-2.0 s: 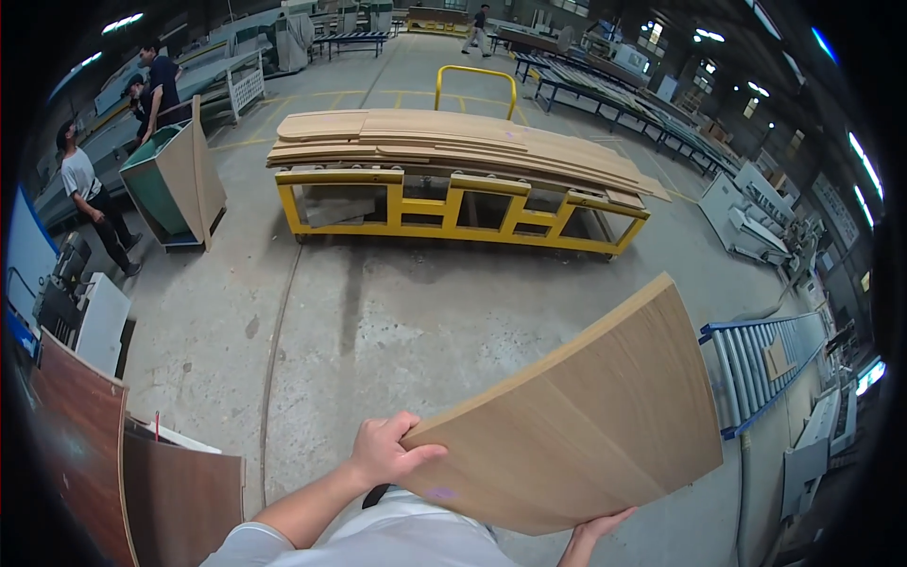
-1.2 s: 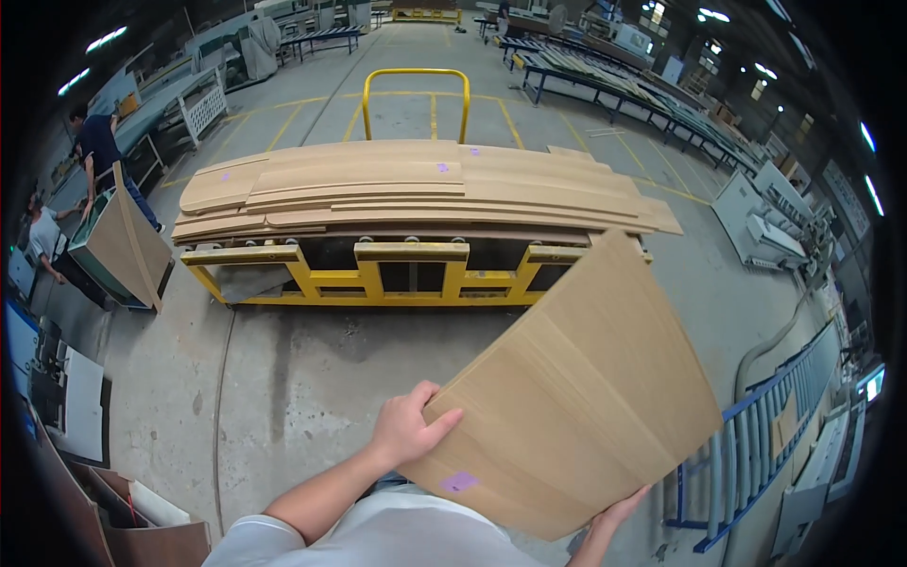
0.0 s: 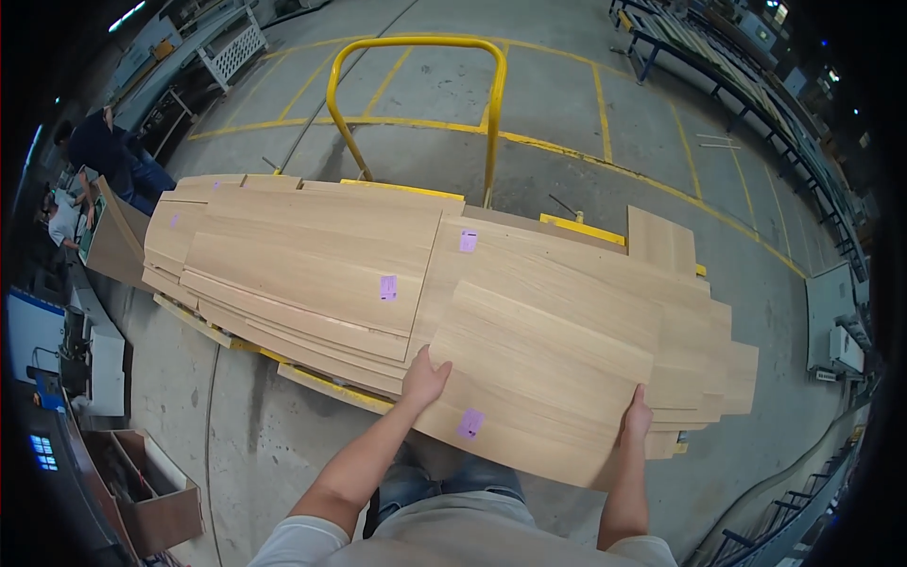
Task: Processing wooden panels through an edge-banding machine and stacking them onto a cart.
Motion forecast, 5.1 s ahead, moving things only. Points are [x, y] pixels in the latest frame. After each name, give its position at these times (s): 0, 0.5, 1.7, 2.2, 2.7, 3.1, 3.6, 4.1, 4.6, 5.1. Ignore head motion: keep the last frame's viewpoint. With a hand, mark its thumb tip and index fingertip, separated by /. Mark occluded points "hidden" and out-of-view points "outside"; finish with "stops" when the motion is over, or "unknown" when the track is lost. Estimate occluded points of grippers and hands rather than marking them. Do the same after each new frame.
light wood panel with purple label: [536, 386] [529, 327] [514, 320] [514, 326] [510, 327] [500, 344] [500, 344] hidden hidden hidden
left hand: [446, 364]/[429, 347] [442, 368]/[427, 347] [423, 386]/[411, 348] [418, 383]/[410, 354] [437, 376]/[430, 359] [415, 498]/[406, 488] outside outside outside outside
right hand: [640, 383]/[629, 405] [627, 313]/[621, 338] [606, 322]/[618, 338] [604, 324]/[615, 341] [606, 324]/[616, 339] [590, 351]/[602, 351] [413, 451]/[420, 450] [362, 497]/[369, 492] [226, 556]/[231, 551] outside/[261, 566]

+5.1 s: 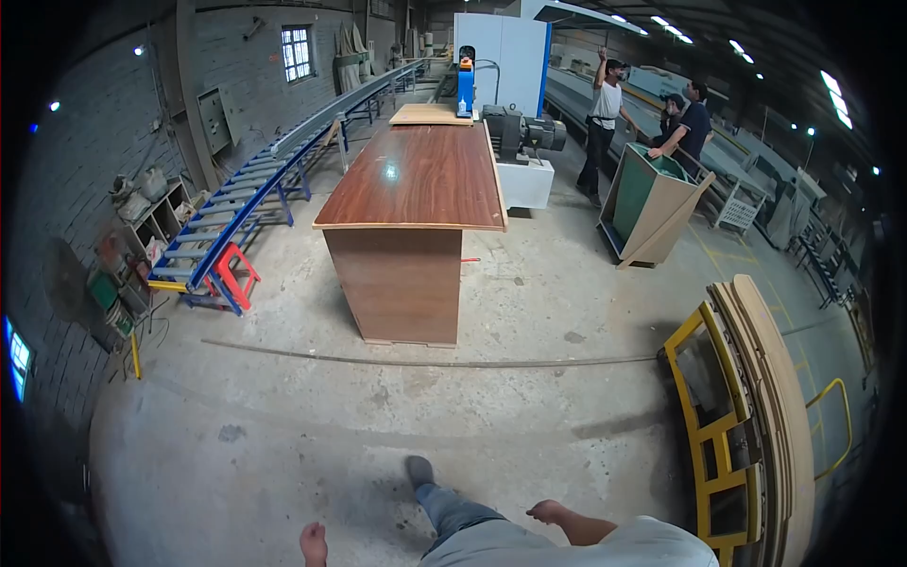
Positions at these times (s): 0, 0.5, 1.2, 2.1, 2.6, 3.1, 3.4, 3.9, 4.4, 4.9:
square wood panel with purple label: [431, 113] [431, 113] [431, 113] [431, 113] [431, 113] [431, 113] [427, 131] [429, 129] [429, 131] [410, 139]
left hand: [325, 527]/[324, 525] [279, 448]/[282, 449] [231, 319]/[234, 324] [300, 224]/[300, 228] [357, 152]/[359, 155] [392, 122]/[395, 122] [404, 117]/[407, 115] [414, 120]/[416, 118] [405, 124]/[405, 122] [378, 132]/[381, 130]
right hand: [524, 513]/[532, 518] [399, 362]/[404, 366] [338, 219]/[349, 215] [370, 160]/[377, 157] [386, 142]/[389, 143] [386, 143]/[386, 143] [370, 141]/[371, 142] [396, 141]/[406, 143] [408, 144]/[415, 149] [382, 161]/[387, 164]

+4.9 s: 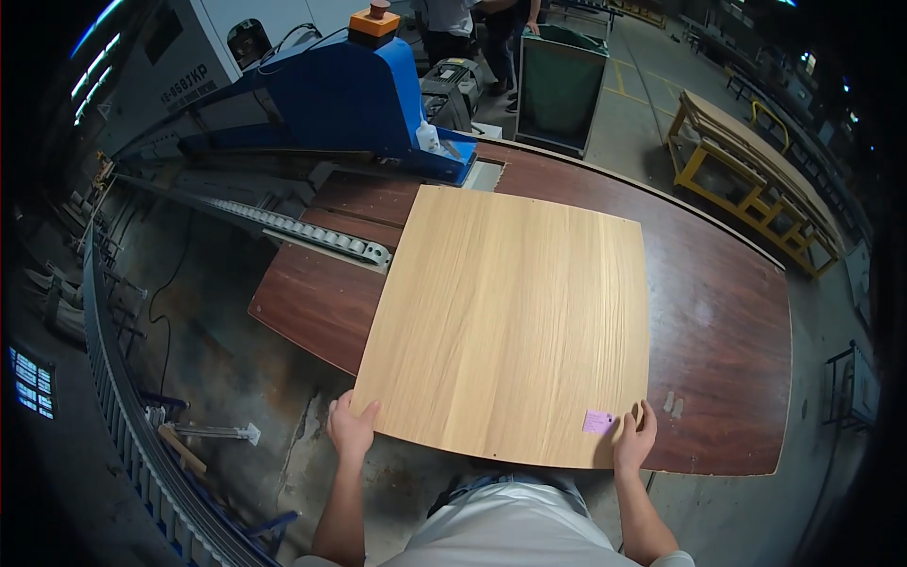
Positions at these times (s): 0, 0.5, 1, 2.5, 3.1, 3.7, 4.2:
square wood panel with purple label: [513, 326] [539, 361] [530, 358] [555, 373] [549, 470] outside outside
left hand: [374, 408]/[353, 395] [402, 450]/[380, 436] [501, 496]/[497, 455] [397, 409]/[391, 418] outside outside outside
right hand: [629, 417]/[643, 402] [659, 425]/[675, 409] [575, 255]/[588, 233] [645, 462]/[667, 452] [674, 466]/[669, 464] [543, 523]/[540, 513] outside

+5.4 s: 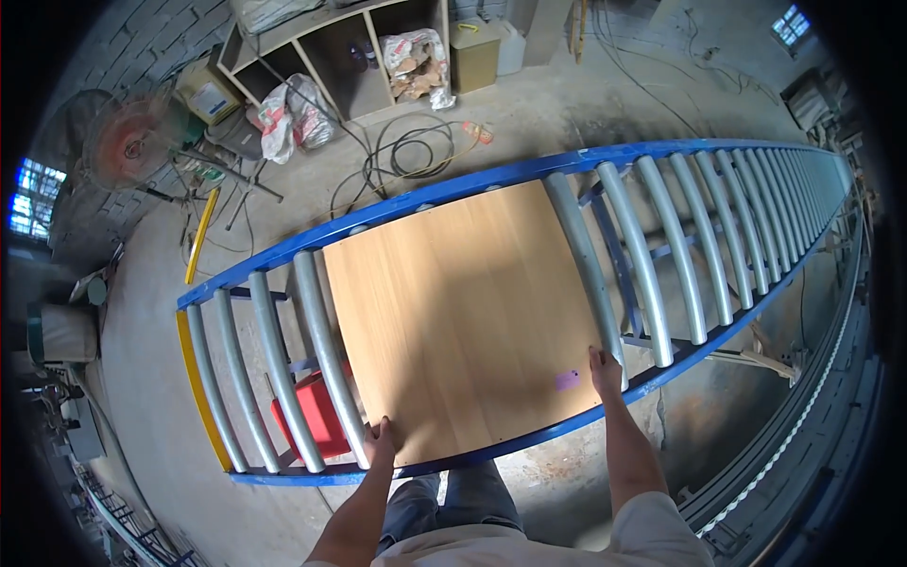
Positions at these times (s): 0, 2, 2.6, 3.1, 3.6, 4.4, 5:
square wood panel with purple label: [461, 323] [536, 477] hidden hidden hidden hidden hidden
left hand: [387, 417]/[387, 427] [474, 530]/[474, 523] outside outside outside outside outside
right hand: [596, 351]/[599, 364] outside outside outside outside outside outside

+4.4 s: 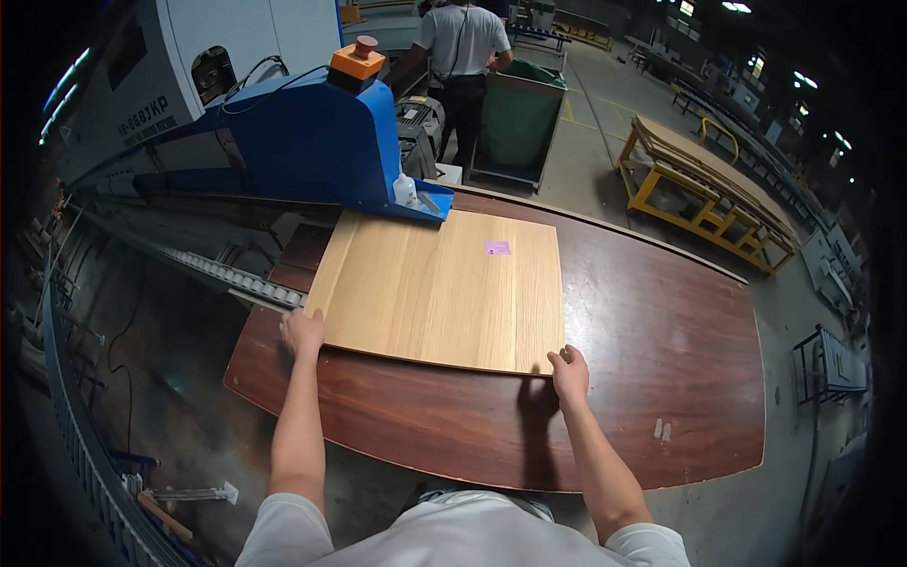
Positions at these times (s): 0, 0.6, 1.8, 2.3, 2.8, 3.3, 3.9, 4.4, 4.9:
rectangular wood panel with purple label: [439, 288] [501, 397] [510, 406] [536, 382] [576, 354] [572, 368] [656, 393] [657, 391] [615, 357]
left hand: [319, 313]/[304, 315] [371, 460]/[355, 452] [411, 302]/[394, 297] [398, 263]/[386, 254] [407, 282]/[383, 256] [384, 278]/[383, 274] [556, 343]/[481, 315] [367, 321]/[333, 269] [364, 370]/[377, 362]
right hand: [554, 358]/[570, 350] [630, 467]/[643, 462] [625, 333]/[640, 335] [703, 310]/[701, 310] [794, 361]/[796, 345] [796, 367]/[795, 357] [795, 367]/[790, 352] [753, 394]/[741, 371] [692, 403]/[673, 412]

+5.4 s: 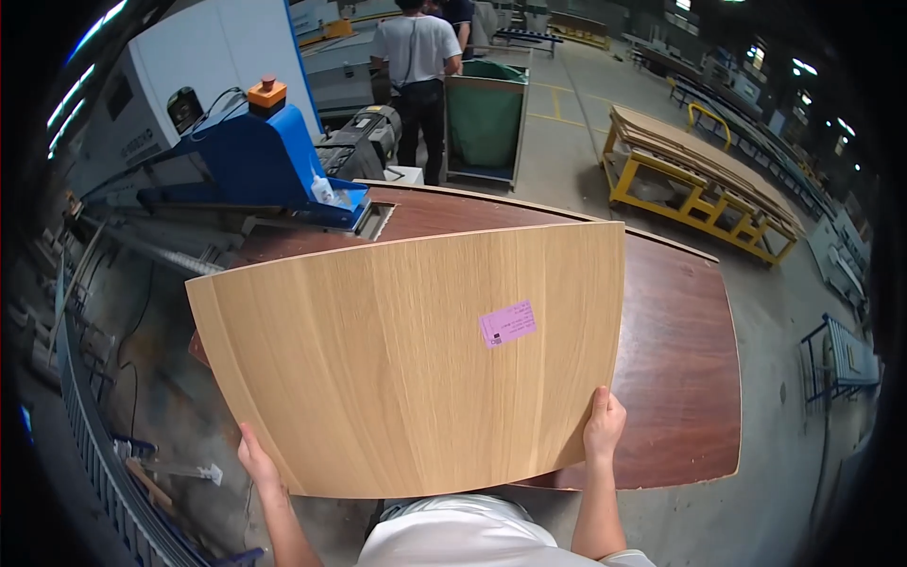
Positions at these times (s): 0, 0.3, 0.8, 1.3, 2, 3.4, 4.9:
rectangular wood panel with purple label: [422, 361] [392, 394] [359, 424] [382, 407] [396, 397] [485, 346] [494, 360]
left hand: [240, 427]/[259, 417] [236, 499]/[250, 483] [234, 547]/[245, 527] [232, 532]/[242, 511] [230, 523]/[236, 500] [283, 383]/[292, 366] [672, 311]/[657, 300]
right hand: [604, 385]/[595, 410] [590, 377]/[585, 400] [569, 373]/[564, 394] [589, 378]/[585, 402] [600, 386]/[585, 397] [634, 392]/[618, 406] [643, 391]/[621, 390]

